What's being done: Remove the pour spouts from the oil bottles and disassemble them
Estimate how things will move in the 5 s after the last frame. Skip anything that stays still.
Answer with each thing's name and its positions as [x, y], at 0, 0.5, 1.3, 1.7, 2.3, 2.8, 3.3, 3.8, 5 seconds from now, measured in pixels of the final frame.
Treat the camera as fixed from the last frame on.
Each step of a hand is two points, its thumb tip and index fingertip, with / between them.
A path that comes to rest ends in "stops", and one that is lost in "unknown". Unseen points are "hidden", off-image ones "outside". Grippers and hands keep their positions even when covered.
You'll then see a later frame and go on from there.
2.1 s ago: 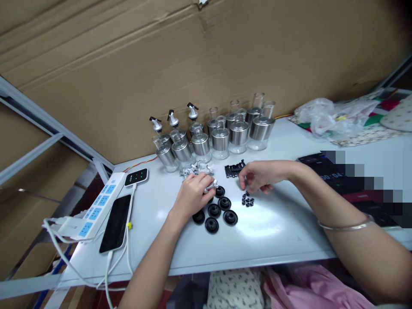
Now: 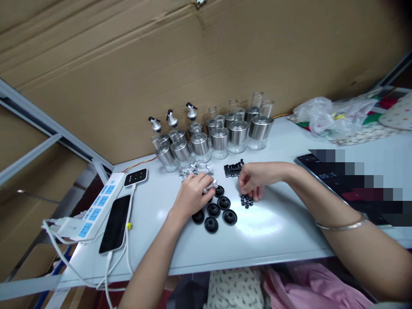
silver pour spout body: [212, 185] [211, 185] [210, 184] [208, 181] [212, 174] [209, 175] [207, 176] [206, 176] [193, 178]
black ribbed spout stopper: hidden hidden hidden hidden [223, 173] [219, 173] [218, 173] [217, 174] [206, 175]
left hand: [210, 185]/[211, 187] [209, 185]/[212, 187] [217, 184]/[211, 186] [212, 184]/[214, 173] [209, 179]/[208, 174] [214, 180]/[207, 174] [214, 183]/[204, 175] [201, 173]/[202, 183] [195, 163]/[187, 183]
right hand: [241, 199]/[247, 196] [244, 204]/[249, 193] [243, 200]/[244, 189] [212, 188]/[203, 186] [216, 171]/[225, 184] [211, 165]/[228, 180] [210, 167]/[228, 182] [215, 175]/[221, 183] [217, 178]/[207, 175]

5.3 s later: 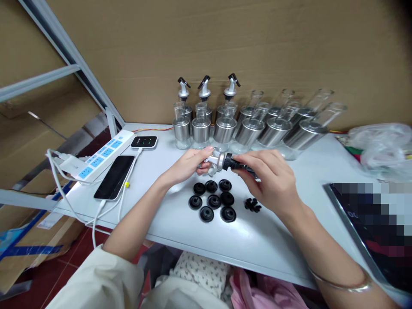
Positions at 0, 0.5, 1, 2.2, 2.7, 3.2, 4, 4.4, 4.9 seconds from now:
silver pour spout body: [217, 160] [206, 155] [206, 154] [206, 154] [206, 154] [206, 154] hidden hidden hidden
black ribbed spout stopper: [230, 162] [239, 154] [229, 163] [215, 198] stops
left hand: [214, 143]/[201, 162] [208, 158]/[202, 158] unknown
right hand: [238, 168]/[234, 162] [241, 162]/[241, 156] [232, 169]/[233, 165] [221, 200]/[214, 199] [220, 199]/[209, 198] [221, 191]/[213, 189] [241, 160]/[236, 159] [264, 144]/[269, 127] [330, 73]/[372, 37]

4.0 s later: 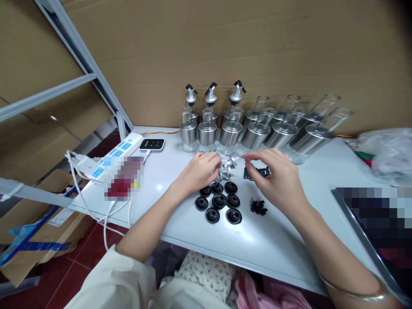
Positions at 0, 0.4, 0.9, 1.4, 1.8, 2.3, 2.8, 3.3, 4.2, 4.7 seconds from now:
glass oil bottle with steel sleeve: [232, 118] [232, 118] [232, 118] [232, 118] [232, 118] [239, 71] [222, 137] [233, 151] [225, 153] [224, 146]
silver pour spout body: [236, 94] [236, 94] [236, 94] [236, 94] [234, 94] [261, 31] [251, 61] [276, 85] hidden hidden
black ribbed spout stopper: [234, 104] [234, 104] [234, 104] [234, 104] [234, 104] [256, 40] [241, 75] [272, 94] [302, 59] [256, 97]
black spout lever: [242, 87] [242, 87] [242, 87] [242, 87] hidden hidden hidden [316, 34] hidden hidden
left hand: [217, 168]/[218, 170] [211, 161]/[222, 163] [221, 161]/[222, 158] [218, 157]/[216, 162] [220, 160]/[218, 165] [207, 153]/[209, 151] [227, 171]/[210, 137] [232, 181]/[222, 149] [208, 190]/[240, 164] [204, 185]/[233, 167]
right hand: [248, 163]/[243, 162] [270, 148]/[275, 132] [335, 81]/[375, 49] [333, 71]/[327, 73] [236, 84]/[234, 87] outside/[261, 15] unknown

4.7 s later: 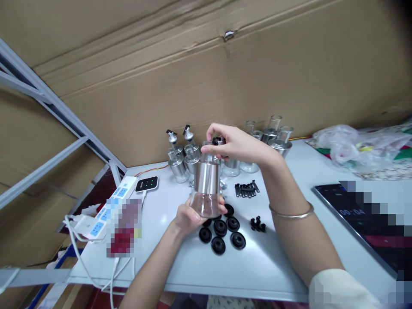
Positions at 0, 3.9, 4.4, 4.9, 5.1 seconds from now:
glass oil bottle with steel sleeve: [207, 180] [212, 145] stops
silver pour spout body: hidden hidden [237, 192] [233, 197] [235, 205]
black ribbed spout stopper: [218, 141] hidden hidden [230, 207] [232, 213]
black spout lever: hidden hidden [245, 181] [239, 189] [241, 195]
right hand: [201, 151]/[208, 145] [250, 174]/[250, 160] [237, 181]/[241, 178] [234, 200]/[234, 188] [242, 198]/[240, 197]

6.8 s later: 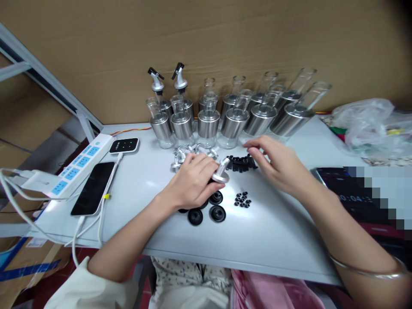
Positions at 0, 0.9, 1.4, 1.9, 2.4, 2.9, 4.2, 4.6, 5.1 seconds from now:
silver pour spout body: [221, 173] [232, 184] [233, 175] [231, 172] [228, 173] [221, 166] [219, 164] [222, 166] [208, 159]
black ribbed spout stopper: hidden hidden [218, 173] [218, 175] [218, 177] [211, 171] [210, 170] [214, 170] [209, 164]
small black spout cap: [229, 159] [241, 173] [241, 168] [240, 164] [243, 166] [232, 171] [239, 189] stops
left hand: [226, 184]/[218, 176] [225, 188]/[228, 178] [216, 174]/[230, 173] [217, 173]/[227, 168] [221, 178]/[226, 169] [215, 172]/[220, 163] [212, 170]/[218, 160] [212, 170]/[218, 163] [210, 165]/[209, 155]
right hand: [249, 152]/[241, 153] [234, 167]/[255, 180] [234, 172]/[262, 182] [233, 160]/[253, 178] [238, 157]/[239, 175] [234, 174]/[233, 176] [234, 183]/[243, 195] [228, 171]/[234, 172] [224, 178]/[214, 170]

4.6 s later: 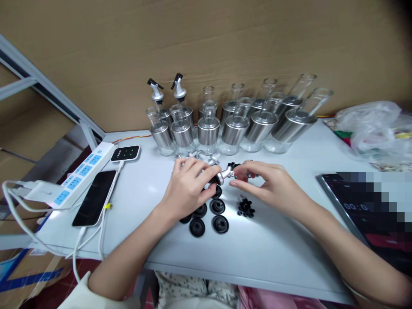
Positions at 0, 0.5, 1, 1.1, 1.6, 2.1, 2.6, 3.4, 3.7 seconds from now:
silver pour spout body: [223, 175] [209, 168] [210, 179] [211, 179] [230, 175] [234, 181] [227, 179] [216, 175] [212, 174]
black ribbed spout stopper: [215, 179] [210, 173] [215, 184] [217, 183] [239, 175] [245, 179] [240, 182] [229, 176] [226, 178]
left hand: [214, 179]/[219, 172] [211, 174]/[210, 164] [224, 187]/[212, 177] [224, 187]/[214, 176] [216, 181]/[224, 176] [231, 195]/[222, 181] [221, 182]/[212, 181] [209, 163]/[194, 188] [210, 163]/[192, 184]
right hand: [230, 181]/[236, 181] [225, 188]/[215, 180] [224, 190]/[222, 183] [223, 190]/[223, 183] [240, 169]/[236, 180] [236, 166]/[245, 192] [235, 169]/[236, 197] [227, 183]/[225, 178] [230, 184]/[224, 179]

